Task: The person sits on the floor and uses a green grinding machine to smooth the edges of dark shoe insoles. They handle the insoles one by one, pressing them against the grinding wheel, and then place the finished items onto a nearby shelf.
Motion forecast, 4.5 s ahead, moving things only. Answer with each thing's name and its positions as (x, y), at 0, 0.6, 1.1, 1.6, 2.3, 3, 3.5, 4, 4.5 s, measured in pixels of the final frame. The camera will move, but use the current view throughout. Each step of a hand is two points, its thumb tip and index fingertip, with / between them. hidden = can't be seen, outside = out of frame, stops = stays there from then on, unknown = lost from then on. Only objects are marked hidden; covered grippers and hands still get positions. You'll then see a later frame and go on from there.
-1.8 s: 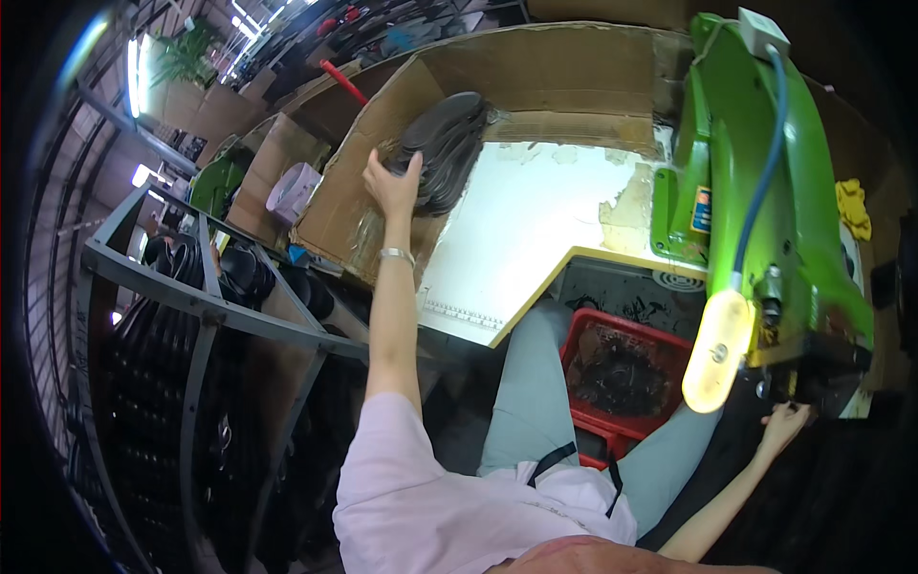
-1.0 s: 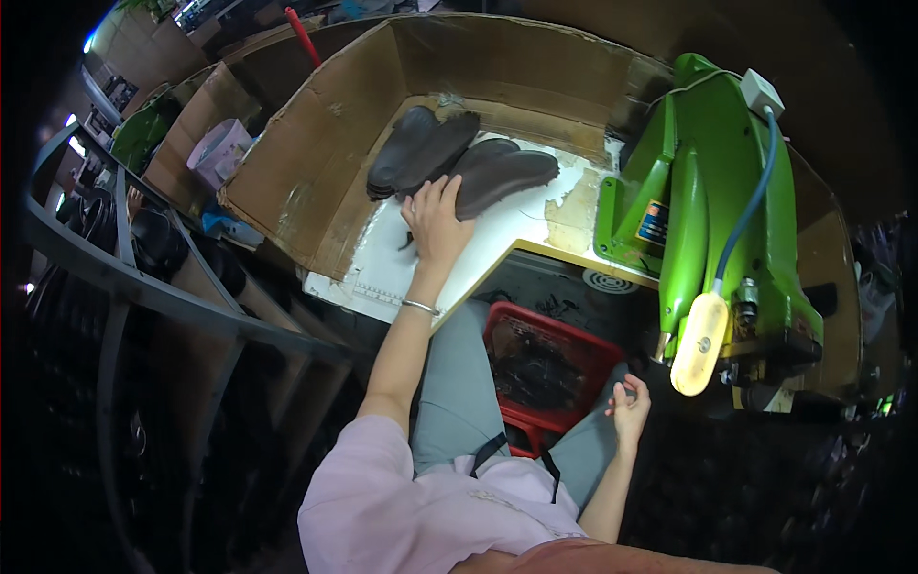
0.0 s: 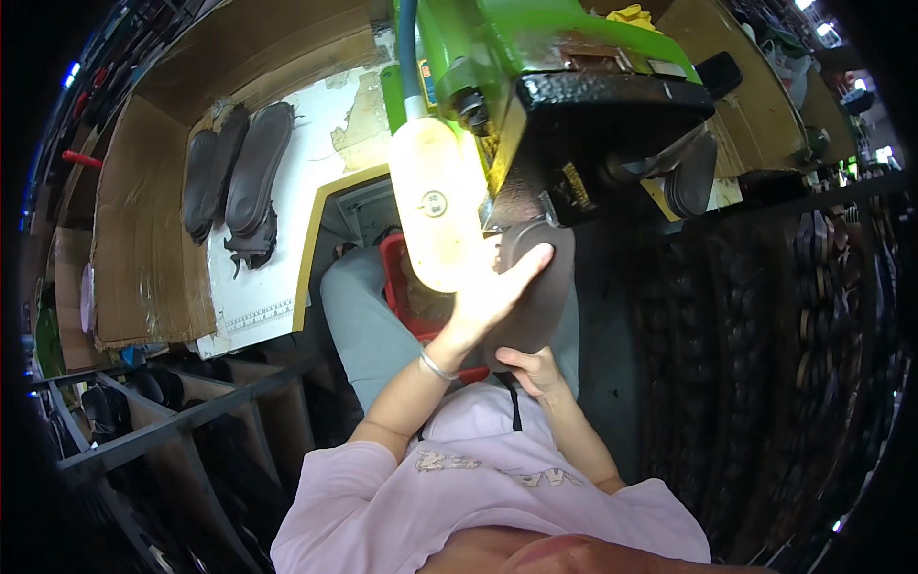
dark brown insole: (534, 294) (543, 274) (473, 296) (552, 264) (484, 306) (559, 293) (485, 271) (482, 316) (722, 201)
left hand: (547, 253)/(541, 240) (472, 275)/(463, 244) (393, 333)/(389, 311) (498, 276)/(493, 252) (443, 352)/(443, 332) (501, 276)/(494, 256) (403, 267)/(395, 244) (446, 361)/(434, 358) (252, 212)/(224, 190)
right hand: (501, 358)/(499, 327) (615, 260)/(625, 236) (532, 268)/(538, 223) (640, 228)/(653, 210) (498, 251)/(513, 211) (636, 314)/(641, 295) (579, 224)/(580, 190) (492, 244)/(505, 220) (763, 252)/(780, 243)

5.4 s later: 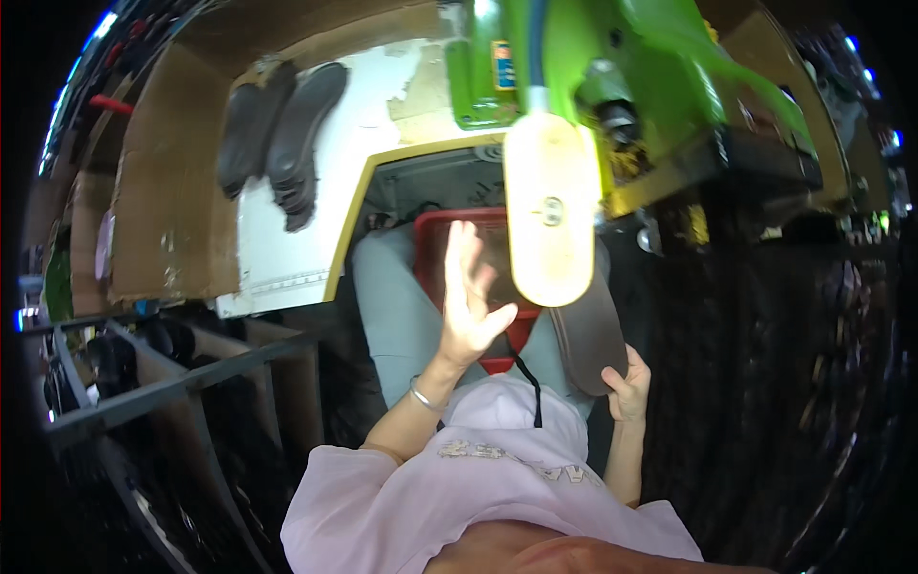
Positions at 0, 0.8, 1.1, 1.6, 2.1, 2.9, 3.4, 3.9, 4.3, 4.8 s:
dark brown insole: (588, 327) (580, 310) (580, 302) (580, 302) (594, 311) (644, 269) (559, 266) (525, 316) (586, 298) (611, 294)
left hand: (515, 318)/(489, 244) (557, 295)/(549, 285) (571, 272)/(571, 255) (548, 290)/(546, 279) (548, 292)/(544, 277) (593, 275)/(590, 255) (489, 266)/(485, 239) (468, 357)/(462, 341) (561, 251)/(559, 240) (529, 279)/(516, 244)
right hand: (603, 370)/(612, 340) (573, 382)/(577, 346) (549, 375)/(552, 342) (564, 371)/(573, 342) (631, 362)/(642, 340) (731, 246)/(736, 231) (665, 238)/(667, 209) (567, 253)/(570, 227) (567, 336)/(585, 301) (684, 314)/(677, 301)

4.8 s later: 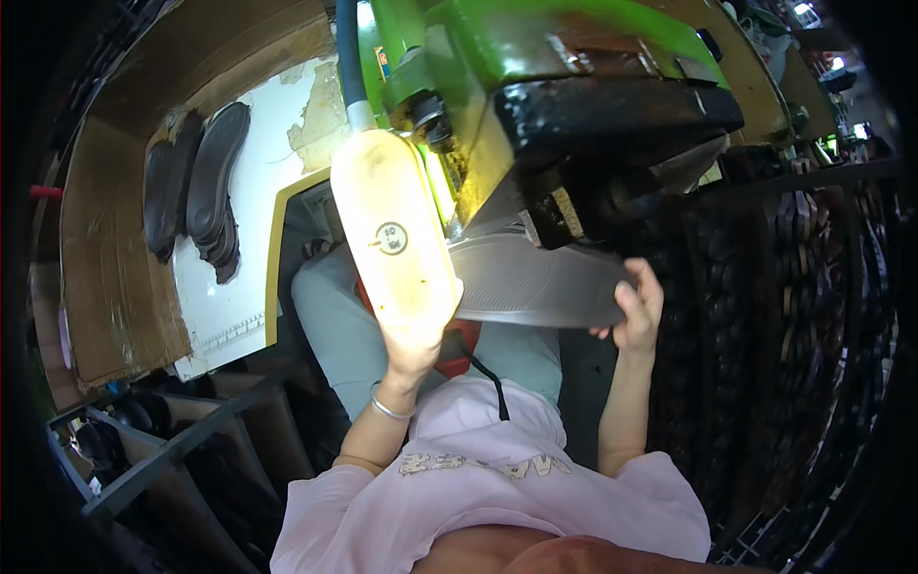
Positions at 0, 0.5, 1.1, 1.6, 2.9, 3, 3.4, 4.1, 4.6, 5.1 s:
dark brown insole: (534, 284) (444, 286) (506, 275) (456, 320) hidden hidden hidden hidden hidden hidden
dark brown insole: (214, 168) (214, 168) (214, 168) (214, 168) (449, 337) (456, 335) (505, 294) (506, 264) (544, 247) (495, 265)
left hand: (449, 285)/(429, 252) (359, 304)/(348, 286) (428, 283)/(415, 262) (401, 353)/(388, 352) (393, 371)/(360, 320) (416, 363)/(378, 298) (498, 260)/(493, 249) (411, 283)/(397, 253) (466, 270)/(445, 253) (407, 278)/(389, 268)
right hand: (624, 284)/(615, 271) (532, 241)/(534, 199) (589, 202)/(588, 187) (491, 249)/(505, 206) (500, 322)/(496, 278) (505, 334)/(500, 294) (488, 360)/(489, 324) (582, 243)/(592, 209) (619, 221)/(637, 194) (580, 231)/(591, 197)

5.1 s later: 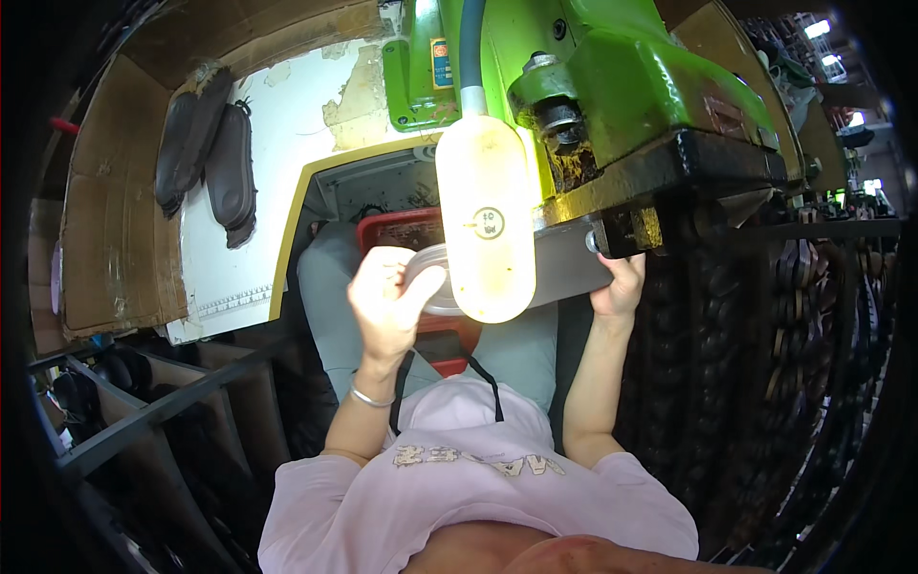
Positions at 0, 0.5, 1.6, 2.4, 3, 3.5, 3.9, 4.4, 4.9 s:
dark brown insole: (519, 270) (481, 316) (523, 304) (575, 277) (445, 284) (503, 324) (451, 291) (492, 278) (728, 243)
left hand: (434, 270)/(417, 258) (463, 326)/(455, 303) (505, 266)/(496, 263) (503, 269)/(499, 247) (358, 280)/(352, 263) (484, 363)/(477, 342) (390, 257)/(392, 232) (381, 260)/(374, 235) (612, 297)/(616, 289)
right hand: (601, 249)/(615, 217) (509, 249)/(521, 227) (488, 372)/(483, 359) (660, 262)/(649, 247) (557, 251)/(549, 221) (497, 257)/(512, 245) (507, 335)/(516, 316) (551, 298)/(566, 283) (700, 226)/(707, 221)

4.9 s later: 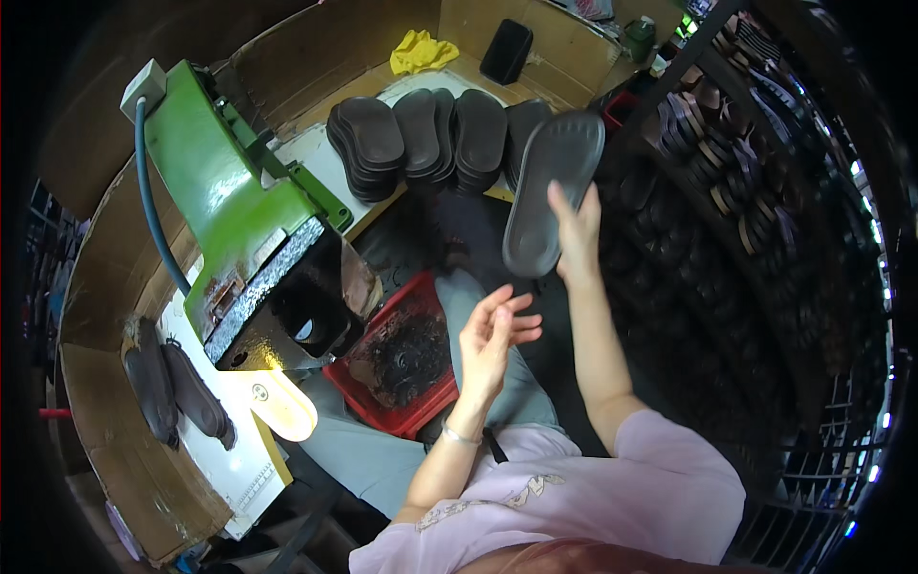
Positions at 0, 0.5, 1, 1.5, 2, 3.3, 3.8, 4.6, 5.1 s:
dark brown insole: (198, 390) (185, 384) (291, 447) (454, 357) (438, 364) (393, 403) (437, 373) (349, 404) (415, 380)
left hand: (505, 311)/(511, 298) (233, 379)/(204, 383) (335, 469)/(289, 444) (451, 358)/(440, 336) (408, 361)/(394, 349) (402, 362)/(393, 348) (391, 363)/(384, 351) (340, 440)/(333, 439) (448, 418)/(442, 409)
right hand: (550, 185)/(558, 172) (560, 145)/(565, 139) (439, 332)/(414, 335) (505, 405)/(488, 385) (504, 378)/(494, 351) (409, 349)/(404, 312) (517, 401)/(508, 381) (402, 339)/(393, 315) (416, 339)/(419, 310)

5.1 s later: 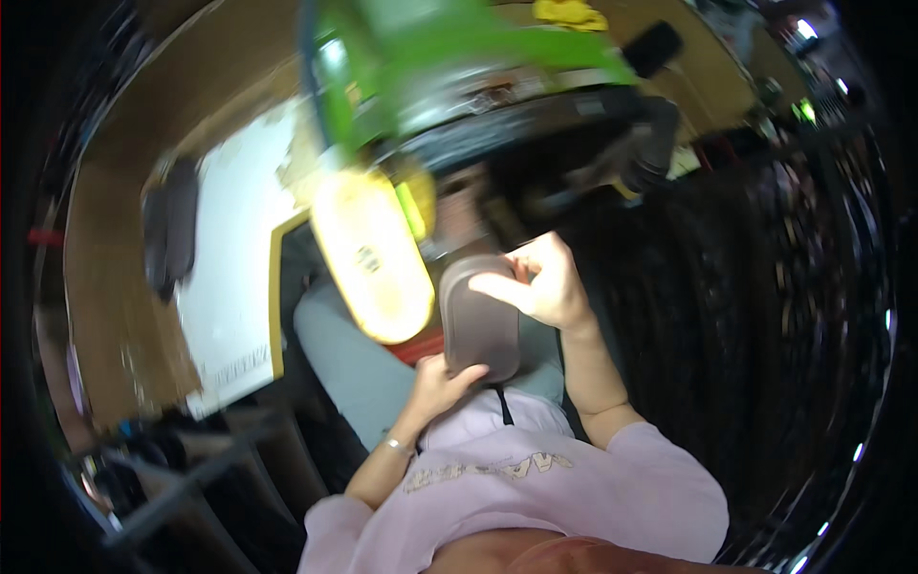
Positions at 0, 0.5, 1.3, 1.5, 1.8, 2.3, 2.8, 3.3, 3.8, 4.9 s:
dark brown insole: (480, 319) (622, 105) hidden hidden hidden hidden hidden hidden hidden hidden
dark brown insole: (181, 218) (177, 217) (234, 259) (207, 284) (441, 369) (496, 314) (501, 318) (514, 303) (481, 278) (480, 321)
left hand: (473, 366)/(469, 355) (178, 234)/(156, 236) (262, 287)/(217, 285) (247, 312)/(208, 306) (430, 415)/(412, 371) (473, 299)/(447, 265) (488, 281)/(480, 264) (462, 284)/(450, 264) (409, 309)/(395, 287) (456, 284)/(453, 276)
right hand: (494, 275)/(509, 247) (625, 134)/(640, 135) (420, 311)/(416, 306) (440, 314)/(435, 308) (509, 289)/(488, 278) (517, 358)/(547, 306) (503, 372)/(483, 363) (546, 342)/(550, 305) (554, 244)/(565, 212) (488, 381)/(484, 359)

